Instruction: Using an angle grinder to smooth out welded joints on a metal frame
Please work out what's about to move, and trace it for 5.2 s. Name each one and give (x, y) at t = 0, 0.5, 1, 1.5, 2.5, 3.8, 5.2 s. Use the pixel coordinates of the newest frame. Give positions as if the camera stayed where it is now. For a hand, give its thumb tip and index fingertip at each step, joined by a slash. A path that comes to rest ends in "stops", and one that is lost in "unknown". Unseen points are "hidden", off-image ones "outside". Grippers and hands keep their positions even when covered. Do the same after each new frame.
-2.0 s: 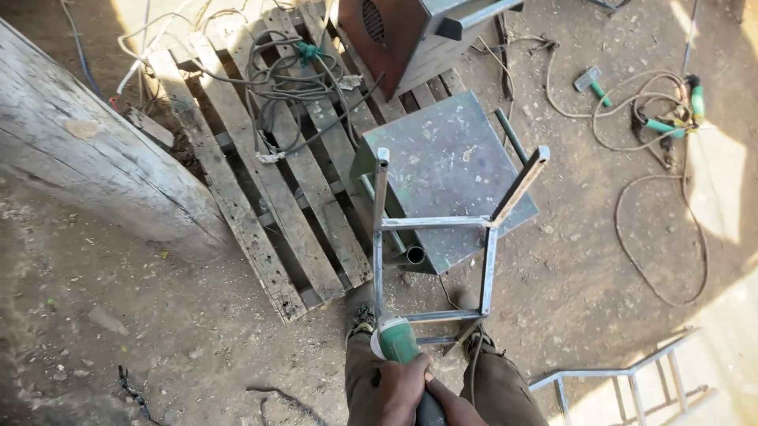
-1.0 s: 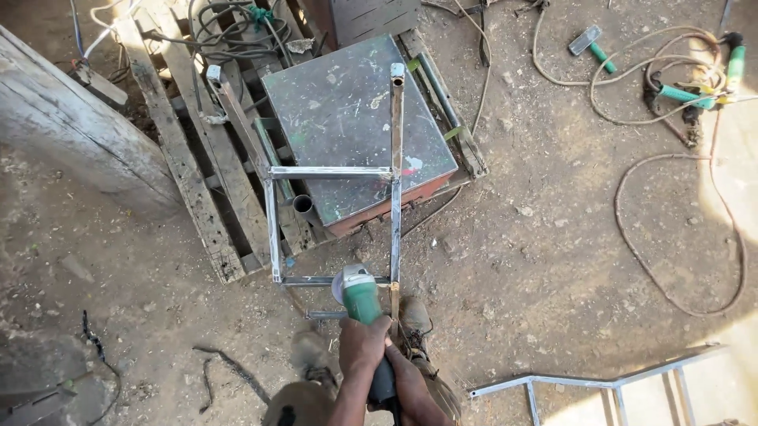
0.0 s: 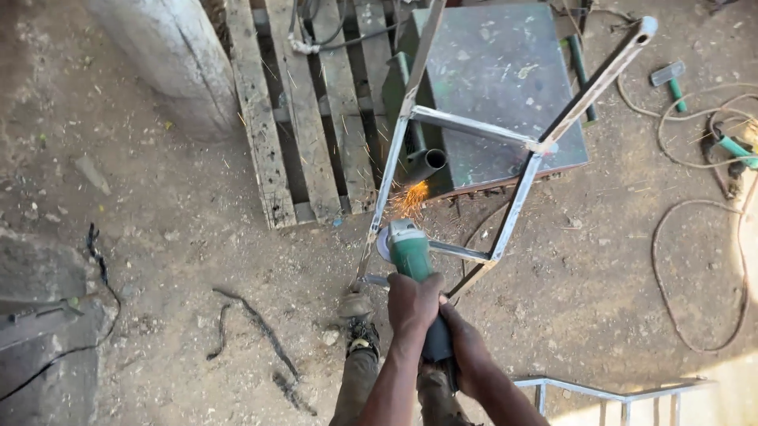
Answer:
green angle grinder: (416, 271) (419, 265) (429, 260) (426, 267) (432, 271) (434, 263) (433, 264)
left hand: (441, 278)/(415, 283) (446, 270)/(428, 274) (457, 259)/(449, 269) (454, 264)/(428, 280) (456, 274)/(427, 283) stops
right hand: (439, 298)/(423, 331) (445, 288)/(432, 321) (457, 273)/(446, 311) (455, 286)/(447, 324) (461, 299)/(439, 328) (455, 287)/(441, 319) (455, 290)/(437, 323)

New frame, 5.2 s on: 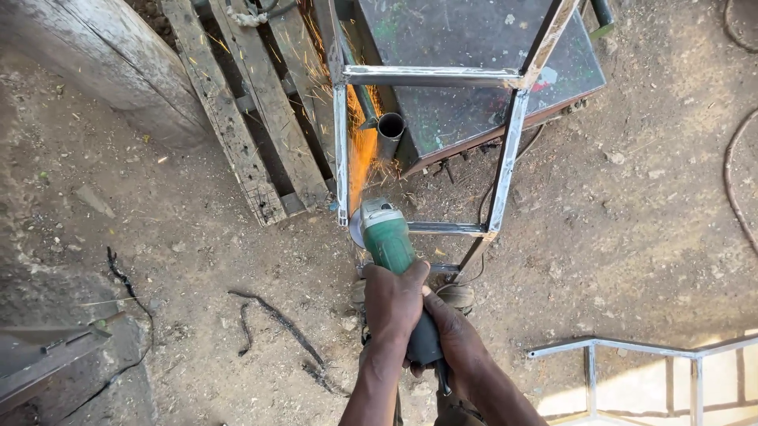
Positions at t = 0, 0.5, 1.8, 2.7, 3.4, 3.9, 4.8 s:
green angle grinder: (396, 257) (395, 259) (388, 268) (396, 314) (375, 278) (383, 279) (373, 282)
left hand: (425, 263)/(396, 274) (423, 262)/(394, 275) (417, 275)/(389, 281) (423, 327)/(409, 321) (406, 289)/(374, 294) (407, 285)/(376, 299) (386, 293)/(364, 302)
right hand: (423, 287)/(406, 328) (424, 292)/(407, 322) (413, 310)/(400, 334) (433, 367)/(422, 344) (399, 313)/(359, 327) (401, 310)/(375, 302) (389, 316)/(354, 304)

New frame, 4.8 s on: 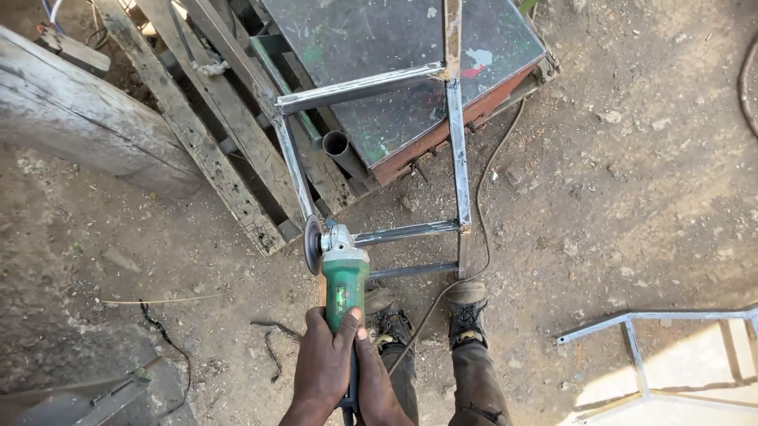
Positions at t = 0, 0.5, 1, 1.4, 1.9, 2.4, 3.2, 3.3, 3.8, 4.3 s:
green angle grinder: (345, 298) (346, 290) (346, 291) (345, 291) (351, 317) (349, 311) (365, 271) (363, 266) (366, 258) (366, 257)
left hand: (354, 308)/(339, 319) (356, 293)/(340, 308) (355, 297)/(340, 312) (353, 297)/(338, 312) (360, 327)/(347, 339) (362, 323)/(345, 329) (381, 280)/(399, 278) (380, 274)/(391, 271) (391, 260)/(393, 264) (388, 260)/(392, 259)
right hand: (363, 329)/(334, 322) (364, 315)/(332, 322) (366, 318)/(332, 325) (364, 319)/(326, 327) (366, 342)/(340, 346) (373, 344)/(340, 347) (380, 317)/(415, 305) (376, 312)/(412, 297) (382, 301)/(411, 302) (379, 302)/(412, 298)

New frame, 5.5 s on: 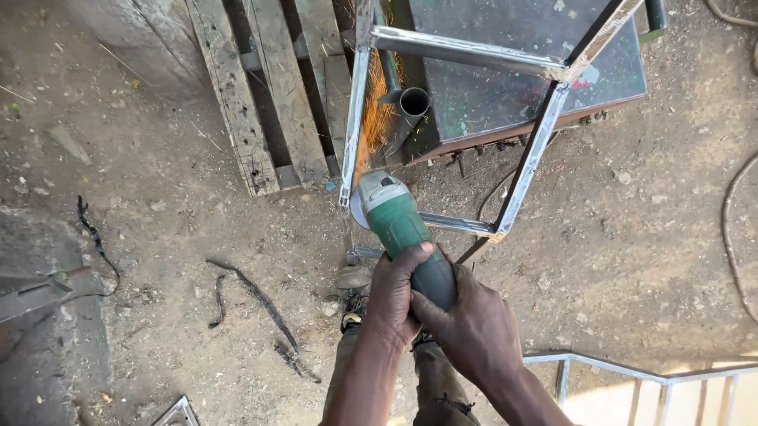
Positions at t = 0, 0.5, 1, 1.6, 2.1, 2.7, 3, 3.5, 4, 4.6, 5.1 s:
right hand: (410, 291)/(445, 282) (404, 293)/(439, 253) (408, 303)/(444, 285) (410, 301)/(438, 308) (410, 298)/(438, 301) (402, 296)/(439, 279) (412, 306)/(441, 304) (407, 296)/(439, 296) (420, 290)/(446, 289) (415, 293)/(446, 286) (414, 285)/(447, 278)

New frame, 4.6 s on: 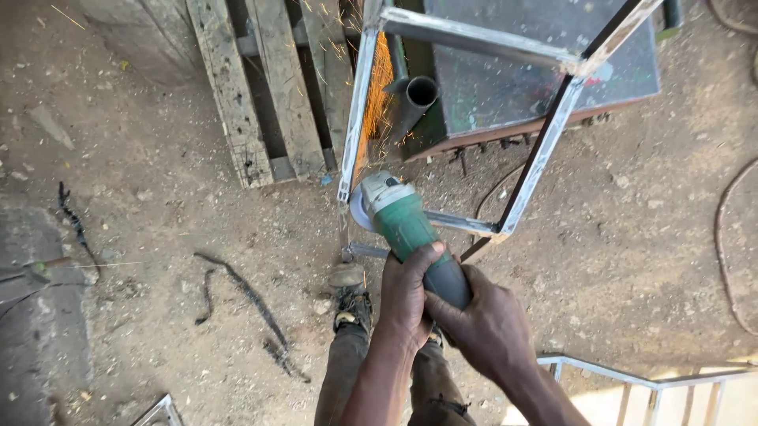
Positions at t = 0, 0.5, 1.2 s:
right hand: (417, 293)/(449, 286) (418, 284)/(450, 277) (418, 290)/(454, 261)

